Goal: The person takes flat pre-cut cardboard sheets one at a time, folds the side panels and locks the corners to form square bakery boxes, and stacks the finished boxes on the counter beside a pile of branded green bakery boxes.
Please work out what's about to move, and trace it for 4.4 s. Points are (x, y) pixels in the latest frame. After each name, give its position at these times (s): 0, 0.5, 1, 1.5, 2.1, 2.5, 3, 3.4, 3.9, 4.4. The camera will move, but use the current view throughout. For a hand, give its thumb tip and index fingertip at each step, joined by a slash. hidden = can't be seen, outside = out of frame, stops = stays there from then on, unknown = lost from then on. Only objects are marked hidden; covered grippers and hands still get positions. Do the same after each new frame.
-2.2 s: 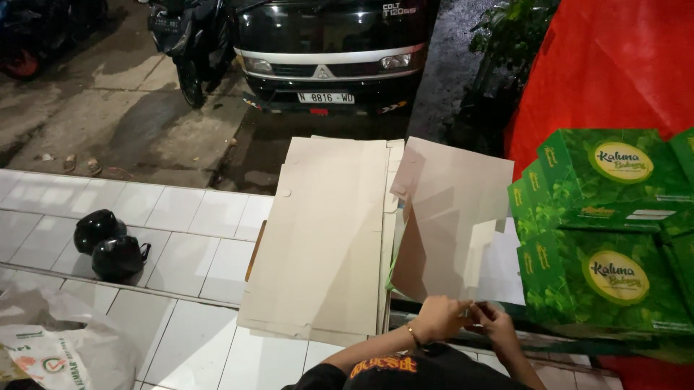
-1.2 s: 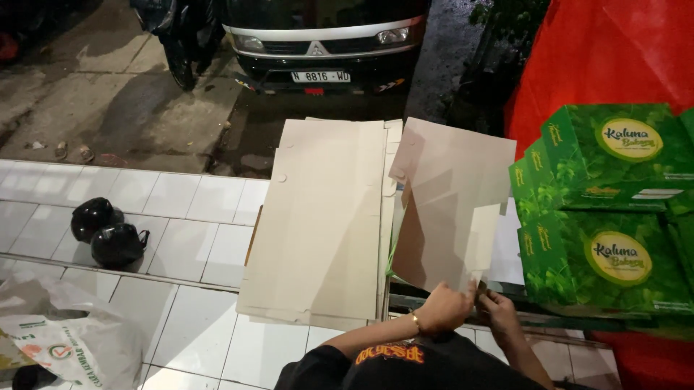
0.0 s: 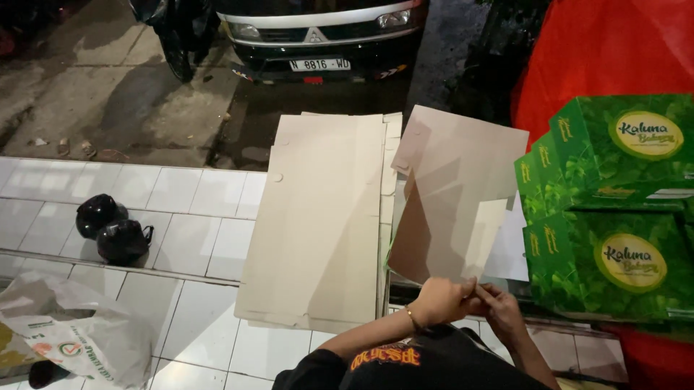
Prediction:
green and beige cardboard bakery box: (453, 197) (452, 200) (446, 222) (442, 229) (450, 232) (449, 221) (439, 197) (466, 211) (482, 262) (458, 170)
left hand: (475, 303)/(474, 280) (466, 295)/(459, 295) (476, 329)/(466, 322) (467, 226)/(462, 225) (479, 265)/(481, 252) (477, 266)/(488, 242) (454, 226)/(463, 203) (441, 209)/(422, 136) (372, 202)/(373, 130) (351, 242)/(354, 246)
right hand: (481, 288)/(472, 289) (484, 277)/(473, 273) (484, 251)/(491, 247) (464, 258)/(478, 235) (488, 262)/(489, 268) (494, 255)/(494, 257) (499, 224)/(502, 229) (537, 238)/(528, 227) (529, 188)/(519, 188) (400, 119)/(393, 114)

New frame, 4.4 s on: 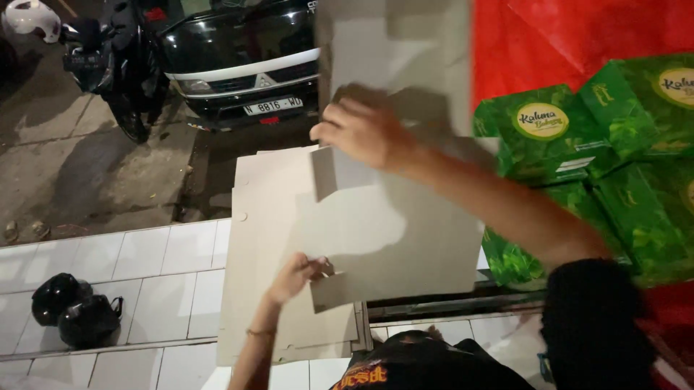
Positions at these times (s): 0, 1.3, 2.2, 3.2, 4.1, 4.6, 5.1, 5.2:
green and beige cardboard bakery box: (396, 179) (417, 218) (413, 220) (407, 220) (406, 224) stops
left hand: (318, 265)/(321, 269) (383, 284)/(382, 292) (366, 278)/(368, 285) (375, 297)/(379, 286) (368, 286)/(365, 275) (361, 289)/(365, 293) (383, 302)/(385, 306) (383, 305)/(380, 312)
right hand: (329, 142)/(322, 138) (404, 289)/(409, 291) (385, 297)/(386, 291) (390, 297)/(393, 289) (391, 296)/(392, 290) (395, 312)/(395, 304) (391, 311)/(399, 302) (393, 311)/(401, 302)

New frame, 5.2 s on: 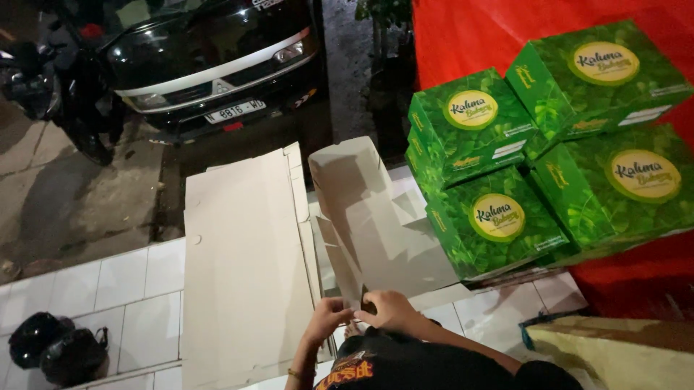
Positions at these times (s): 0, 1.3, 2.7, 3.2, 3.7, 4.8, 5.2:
green and beige cardboard bakery box: (372, 225) (378, 226) (378, 220) (378, 219) (376, 221) (359, 225) (352, 221)
left hand: (352, 310)/(350, 317) (351, 301)/(356, 302) (352, 289)/(343, 299) (350, 288)/(341, 298) (355, 287)/(348, 293) (388, 318)/(378, 295) (377, 295)/(367, 297)
right hand: (357, 317)/(367, 306) (359, 308)/(360, 301) (356, 290)/(359, 288) (355, 290)/(367, 287) (359, 290)/(364, 285) (408, 286)/(402, 281) (402, 284)/(400, 286)

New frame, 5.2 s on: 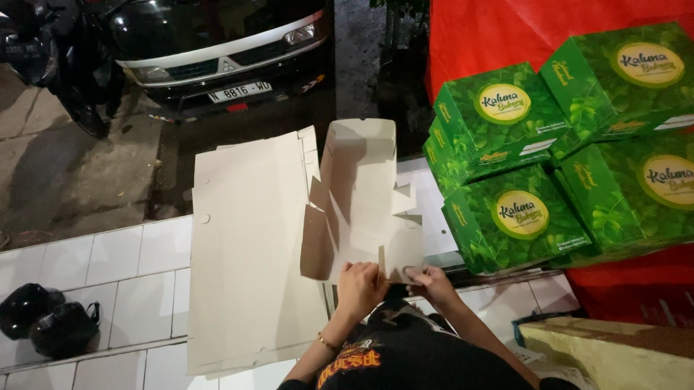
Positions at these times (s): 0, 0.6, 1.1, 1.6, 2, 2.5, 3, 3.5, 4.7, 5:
green and beige cardboard bakery box: (362, 206) (362, 203) (377, 204) (381, 205) (384, 209) stops
left hand: (386, 280)/(376, 281) (399, 286)/(394, 276) (419, 273)/(422, 275) (422, 276)/(416, 278) (429, 272)/(424, 276) (430, 270)/(426, 276) (434, 275)/(427, 277) (436, 274)/(428, 277) (449, 291)/(431, 268) (442, 290)/(428, 285)
right hand: (409, 271)/(406, 273) (409, 266)/(400, 268) (428, 265)/(421, 267) (428, 277)/(425, 281) (432, 273)/(432, 281) (435, 270)/(433, 277) (439, 274)/(436, 277) (440, 273)/(438, 279) (443, 268)/(440, 265) (436, 243)/(442, 228)

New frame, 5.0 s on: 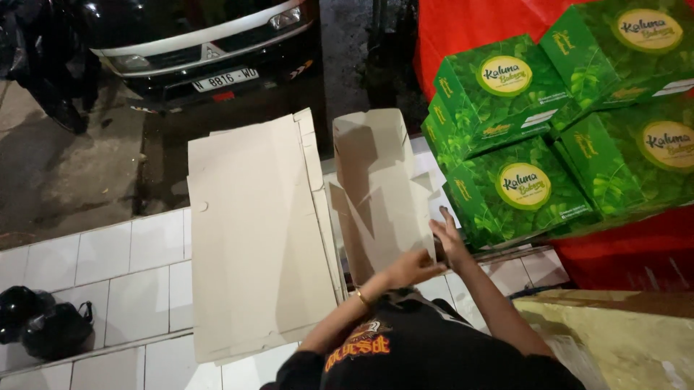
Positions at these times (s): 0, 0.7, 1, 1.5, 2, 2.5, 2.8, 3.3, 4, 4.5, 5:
green and beige cardboard bakery box: (382, 195) (371, 196) (369, 195) (370, 200) (378, 208) (379, 206) (385, 211) (386, 210) (387, 213) (383, 210) (374, 205)
left hand: (441, 268)/(427, 265) (409, 184)/(396, 175) (391, 192)/(387, 187) (412, 216)/(415, 198) (420, 229)/(407, 202) (421, 233)/(409, 203) (421, 232)/(411, 204) (421, 226)/(410, 201) (432, 230)/(410, 203) (433, 236)/(421, 230) (325, 236)/(310, 232)
right hand: (433, 223)/(439, 208) (406, 224)/(411, 195) (414, 214)/(423, 210) (418, 211)/(410, 210) (419, 209)/(413, 209) (427, 213)/(424, 219) (426, 213)/(420, 211) (431, 210)/(424, 211) (430, 219)/(425, 216) (418, 215)/(418, 207) (439, 246)/(445, 239)

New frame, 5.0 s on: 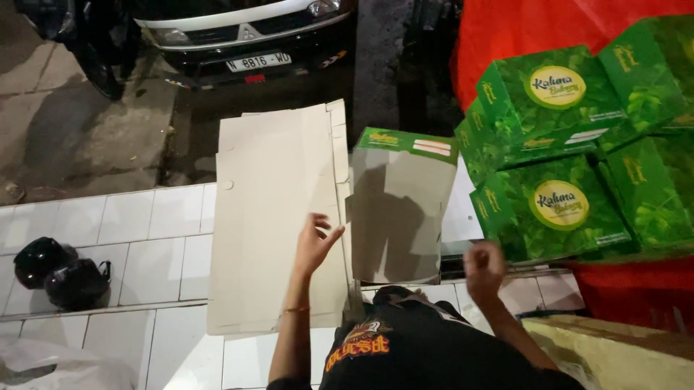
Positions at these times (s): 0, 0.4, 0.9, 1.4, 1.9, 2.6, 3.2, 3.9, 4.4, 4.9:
green and beige cardboard bakery box: (401, 206) (403, 203) (436, 221) (440, 211) (450, 235) (447, 245) (438, 247) (439, 237) stops
left hand: (349, 231)/(333, 226) (366, 221)/(345, 200) (388, 260)/(379, 229) (384, 266)/(380, 236) (377, 236)/(374, 237) (381, 237)/(373, 241) (376, 228)/(375, 234) stops
right hand: (464, 255)/(472, 249) (378, 244)/(379, 227) (385, 223)/(395, 231) (396, 218)/(404, 214) (391, 241)/(396, 231) (390, 248)/(391, 237) (385, 261)/(388, 241) (396, 242)/(399, 235) (399, 233)/(396, 224) (399, 240)/(394, 233)

